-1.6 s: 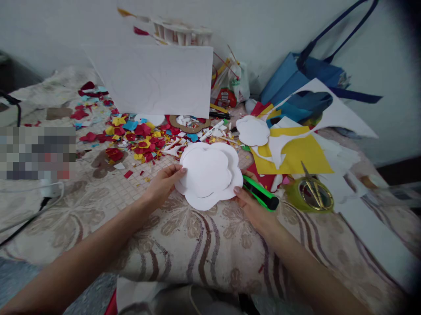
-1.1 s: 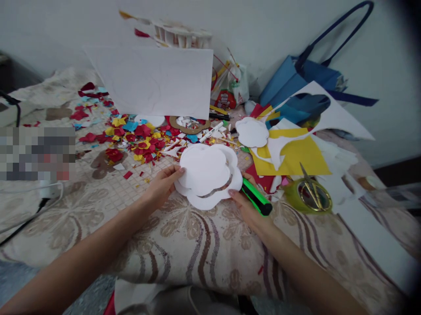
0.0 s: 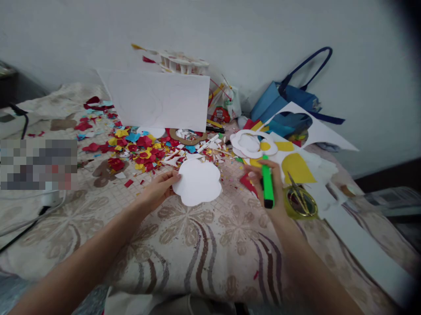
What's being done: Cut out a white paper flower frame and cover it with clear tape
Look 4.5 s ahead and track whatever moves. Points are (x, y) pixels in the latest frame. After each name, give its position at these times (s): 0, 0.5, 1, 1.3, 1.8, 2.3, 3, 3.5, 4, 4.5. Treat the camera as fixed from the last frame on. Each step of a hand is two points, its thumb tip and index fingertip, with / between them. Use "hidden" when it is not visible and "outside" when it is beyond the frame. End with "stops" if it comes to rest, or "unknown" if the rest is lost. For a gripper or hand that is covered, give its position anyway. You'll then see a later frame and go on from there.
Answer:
white paper flower frame: (253, 144) (249, 146) (249, 146) (249, 146) (249, 144) (246, 152) (240, 170) (202, 206) (196, 216) (191, 230)
solid white paper flower: (197, 182) (203, 189) (199, 212) (197, 211) (197, 203) (207, 185) (246, 153) stops
green utility knife: (267, 184) (245, 197) (236, 206) (235, 206) (249, 161) (253, 176) (263, 208) (250, 203) (245, 208) (245, 209)
left hand: (184, 176)/(180, 179) (188, 181)/(187, 183) (191, 193)/(193, 192) (191, 190)/(193, 190) (189, 187)/(190, 186) (198, 173)/(195, 172) (213, 136)/(223, 149) (187, 185)/(188, 186) (183, 192)/(188, 186) (183, 193)/(187, 192)
right hand: (250, 174)/(260, 164) (227, 196)/(233, 183) (218, 207)/(221, 192) (218, 206)/(222, 191) (246, 164)/(242, 153) unknown

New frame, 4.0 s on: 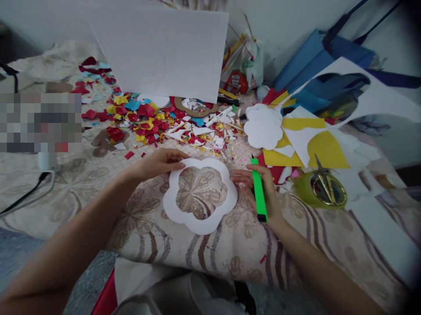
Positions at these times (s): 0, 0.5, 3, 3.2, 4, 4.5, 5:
white paper flower frame: (200, 194) (193, 208) (189, 219) (189, 219) (189, 220) (188, 221) (187, 224)
green utility knife: (259, 190) (258, 190) (266, 190) (266, 189) (263, 198) (260, 204) (257, 210)
left hand: (186, 167)/(192, 162) (185, 168)/(191, 168) (186, 178)/(190, 171) (187, 179)/(191, 172) (189, 186)/(196, 177) (198, 189)/(208, 183) (198, 187)/(208, 187)
right hand: (240, 183)/(249, 170) (240, 184)/(248, 171) (246, 182)/(242, 175) (246, 182)/(243, 175) unknown

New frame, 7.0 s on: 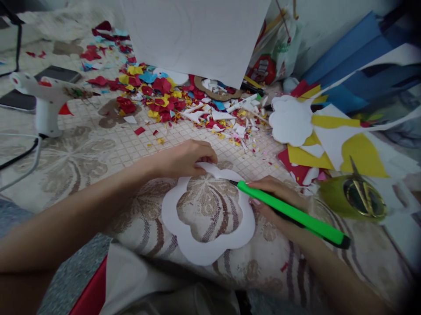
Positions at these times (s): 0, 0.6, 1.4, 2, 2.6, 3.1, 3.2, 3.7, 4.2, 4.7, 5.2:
white paper flower frame: (209, 214) (210, 220) (210, 220) (217, 222) (219, 222) (219, 222) (218, 219) (207, 217) (207, 217) (207, 217) (212, 219)
left hand: (204, 169)/(215, 167) (210, 174)/(227, 174) stops

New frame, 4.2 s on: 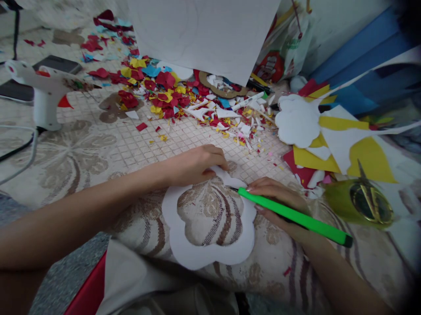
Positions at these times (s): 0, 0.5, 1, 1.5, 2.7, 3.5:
white paper flower frame: (209, 218) (210, 218) (215, 221) (219, 222) stops
green utility knife: (291, 215) (296, 215) (300, 216) (290, 219) (303, 215) (296, 217)
right hand: (257, 205)/(248, 196) (260, 204)/(251, 194) (261, 204)/(255, 192) (254, 205)/(247, 191) (259, 199)/(253, 186) (256, 202)/(249, 190)

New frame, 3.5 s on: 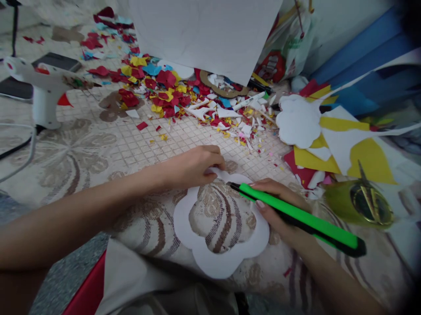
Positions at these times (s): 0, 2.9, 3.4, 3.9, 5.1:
white paper flower frame: (221, 222) (199, 167) (199, 167) (221, 219) (220, 222)
green utility knife: (297, 218) hidden (288, 181) (310, 201) (288, 222)
left hand: (213, 173)/(226, 174) (182, 135)/(182, 139) (185, 125)/(190, 121) (216, 162)/(223, 162) (216, 172)/(226, 179)

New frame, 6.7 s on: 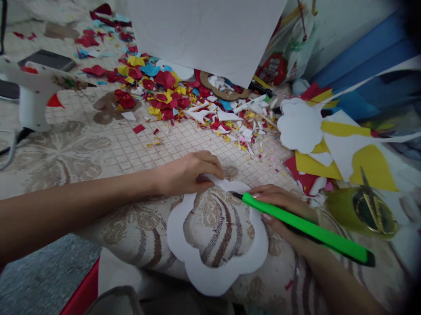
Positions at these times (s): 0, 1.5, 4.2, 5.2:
white paper flower frame: (217, 234) (214, 230) (236, 208) (239, 206)
green utility knife: (304, 227) (319, 218) (331, 239) (307, 251)
left hand: (211, 181)/(227, 184) (212, 178)/(227, 181) (199, 226)/(222, 222) (202, 221)/(208, 226)
right hand: (263, 214)/(254, 200) (274, 205)/(269, 193) (288, 226)/(282, 209) (258, 243)/(244, 229)

